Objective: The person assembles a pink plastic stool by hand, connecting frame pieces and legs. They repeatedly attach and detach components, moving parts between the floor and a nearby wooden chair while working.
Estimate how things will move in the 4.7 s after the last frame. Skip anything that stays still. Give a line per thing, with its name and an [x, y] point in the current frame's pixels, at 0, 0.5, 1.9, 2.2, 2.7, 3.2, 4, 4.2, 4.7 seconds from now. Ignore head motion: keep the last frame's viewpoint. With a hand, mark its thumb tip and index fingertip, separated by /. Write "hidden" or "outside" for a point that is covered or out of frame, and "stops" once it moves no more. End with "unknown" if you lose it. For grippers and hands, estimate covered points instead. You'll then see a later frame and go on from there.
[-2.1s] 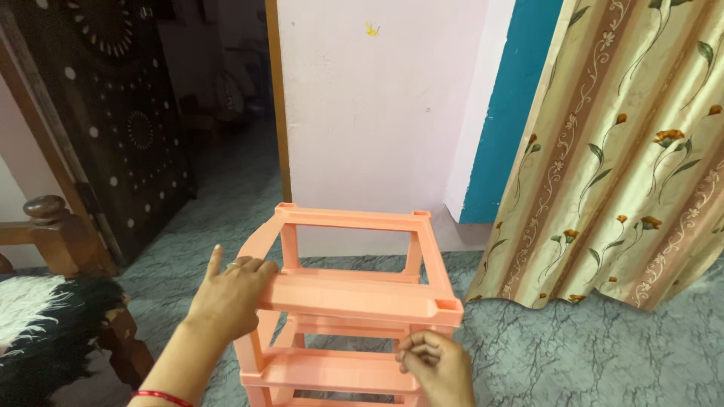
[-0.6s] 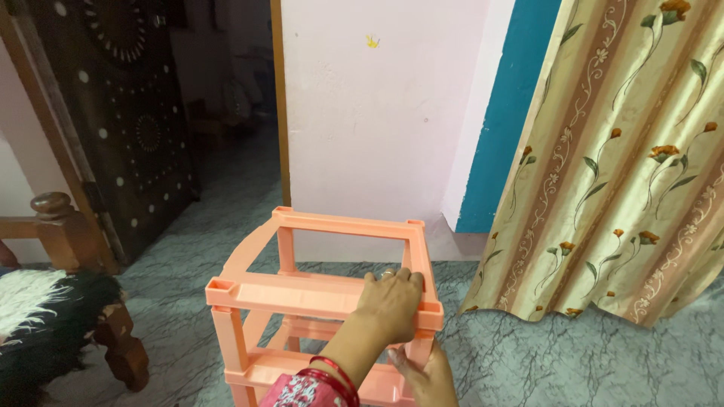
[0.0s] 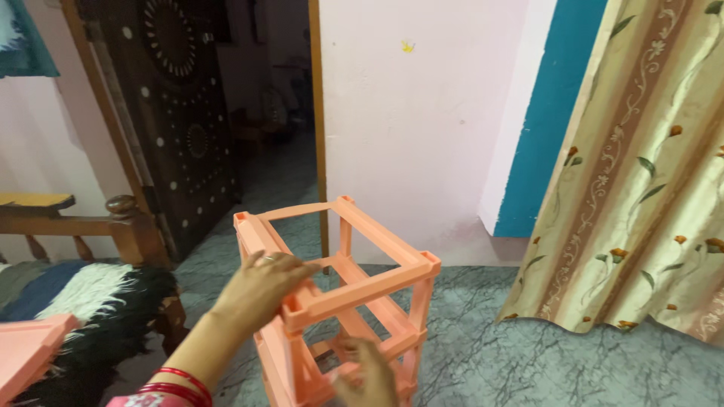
pink plastic tiered stool body: [345, 333] [342, 332] [341, 328] [341, 329] [343, 326] [350, 328] [360, 331] stops
pink rectangular plastic frame: [334, 254] [326, 255] [348, 253] [347, 250] [346, 255] [342, 247] [333, 241] [329, 238] [325, 222]
pink hollow plastic leg: [296, 362] [308, 366] [261, 333] stops
pink hollow plastic leg: [421, 303] [421, 290] [422, 338] [422, 330] [422, 336] [423, 327] stops
left hand: [287, 302]/[321, 260] [279, 298]/[292, 279] [406, 328]/[438, 289] [410, 321]/[437, 283] [392, 316]/[373, 308] [392, 295]/[368, 290] [396, 270]/[364, 272] [390, 270]/[357, 276] [377, 280]/[358, 281]
right hand: [337, 375]/[345, 339] [413, 302]/[436, 275] [402, 327]/[406, 327] [404, 331]/[407, 332] [403, 332]/[408, 328] stops

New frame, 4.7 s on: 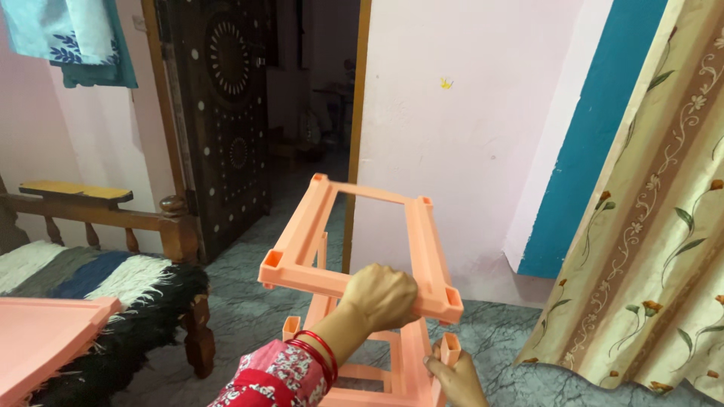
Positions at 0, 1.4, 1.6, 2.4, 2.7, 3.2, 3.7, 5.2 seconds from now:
pink plastic tiered stool body: [373, 362] [383, 336] [383, 336] [383, 336] [383, 336] [383, 336] [383, 336] [429, 388]
pink rectangular plastic frame: [364, 243] outside outside outside outside outside outside [31, 344]
pink hollow plastic leg: [291, 330] [291, 330] [291, 330] [291, 330] [291, 330] [291, 330] [291, 330] [378, 373]
pink hollow plastic leg: [448, 360] hidden hidden hidden hidden hidden hidden [508, 341]
left hand: [409, 304]/[390, 303] [100, 318]/[67, 324] [78, 323]/[50, 330] [50, 338]/[50, 348] [19, 342]/[17, 354] [12, 351]/outside [34, 357]/outside outside/[361, 375]

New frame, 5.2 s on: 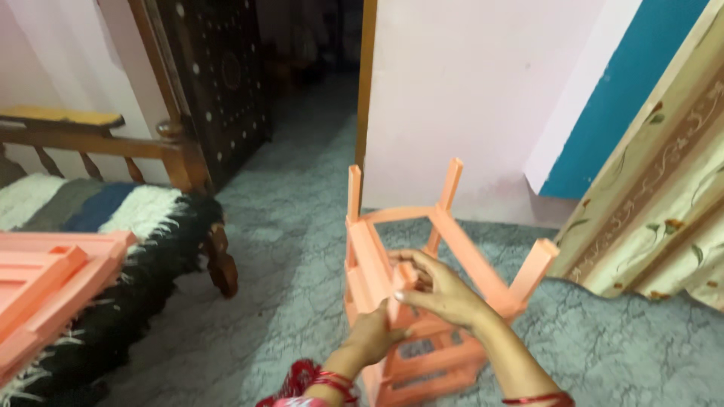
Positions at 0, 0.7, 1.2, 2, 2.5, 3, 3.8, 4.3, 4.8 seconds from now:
pink plastic tiered stool body: [436, 300] [425, 290] [423, 291] [424, 292] [424, 288] [428, 287] stops
pink hollow plastic leg: [402, 296] [416, 298] [403, 298] [402, 294] [404, 294] stops
left hand: [408, 333]/[380, 296] [427, 336]/[401, 304] [428, 338]/[402, 308] [427, 339]/[401, 304] [427, 338]/[399, 306] [427, 337]/[398, 304] [427, 335]/[398, 302] [427, 335]/[398, 302] [426, 334]/[402, 297]
right hand: [398, 296]/[392, 260] [400, 275]/[408, 282] [400, 275]/[410, 285] [403, 276]/[414, 289] [399, 279]/[414, 291] [402, 274]/[413, 287] [401, 277]/[410, 285] [402, 279]/[413, 287] [410, 264]/[420, 273]

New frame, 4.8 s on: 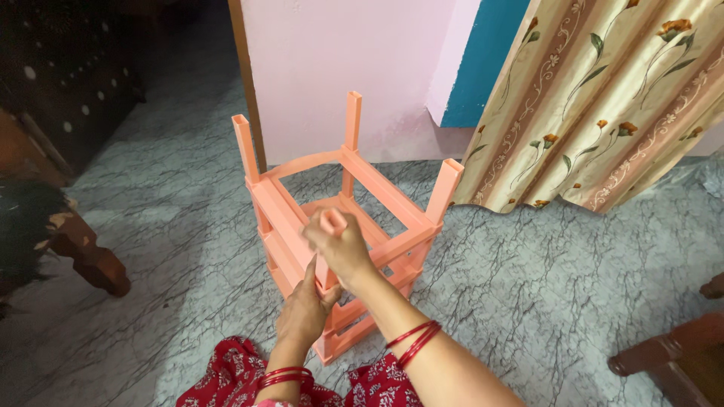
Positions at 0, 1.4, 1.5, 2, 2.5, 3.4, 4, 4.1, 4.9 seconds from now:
pink hollow plastic leg: [330, 246] outside outside hidden hidden hidden hidden hidden hidden
left hand: [344, 289]/[314, 255] outside outside unknown
right hand: [307, 221]/[321, 229] outside unknown

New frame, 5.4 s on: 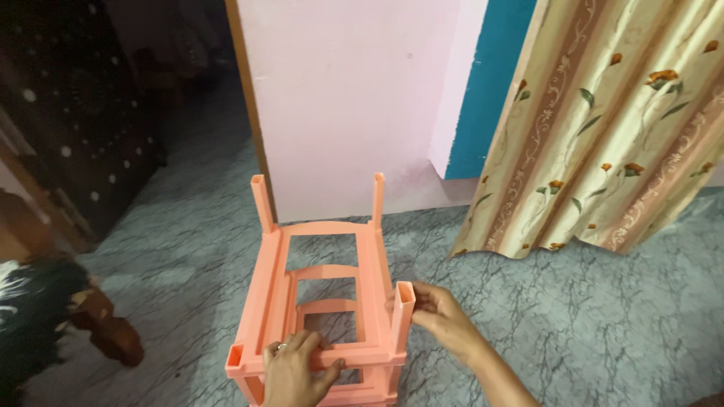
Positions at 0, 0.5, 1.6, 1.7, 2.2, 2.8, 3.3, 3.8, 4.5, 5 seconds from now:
pink plastic tiered stool body: [322, 311] [308, 319] [307, 319] [307, 321] [308, 319] [307, 320] [271, 326] stops
pink hollow plastic leg: [402, 317] [397, 312] [399, 310] [401, 310] [400, 309] [426, 246] [333, 245] [100, 335] hidden hidden
left hand: [342, 364]/[327, 344] [394, 356]/[379, 322] [399, 365]/[384, 327] [398, 364]/[385, 326] [398, 364]/[383, 325] [401, 364]/[383, 319] [316, 328]/[325, 264] outside/[32, 320] unknown
right hand: [406, 313]/[394, 293] [369, 302]/[377, 313] [375, 313]/[383, 321] [374, 312]/[383, 320] [377, 314]/[383, 322] [398, 240]/[406, 248] [311, 235]/[311, 234] [10, 321]/[29, 314] [20, 374]/[19, 375] unknown

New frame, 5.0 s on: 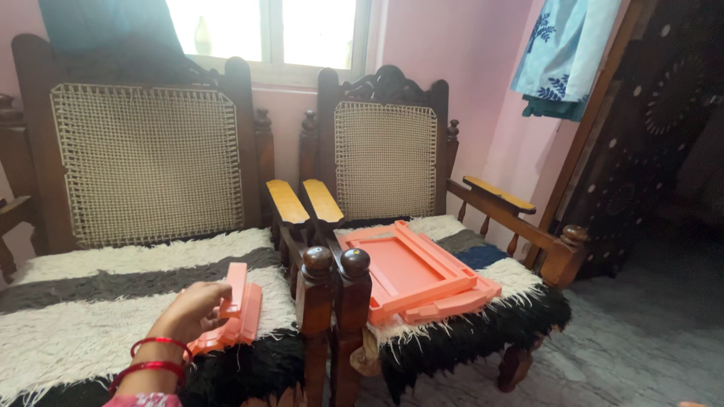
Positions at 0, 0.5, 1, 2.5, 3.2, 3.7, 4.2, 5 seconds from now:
left hand: [229, 295]/[229, 297] [214, 298]/[216, 290] [376, 263]/[379, 242] outside outside outside outside outside

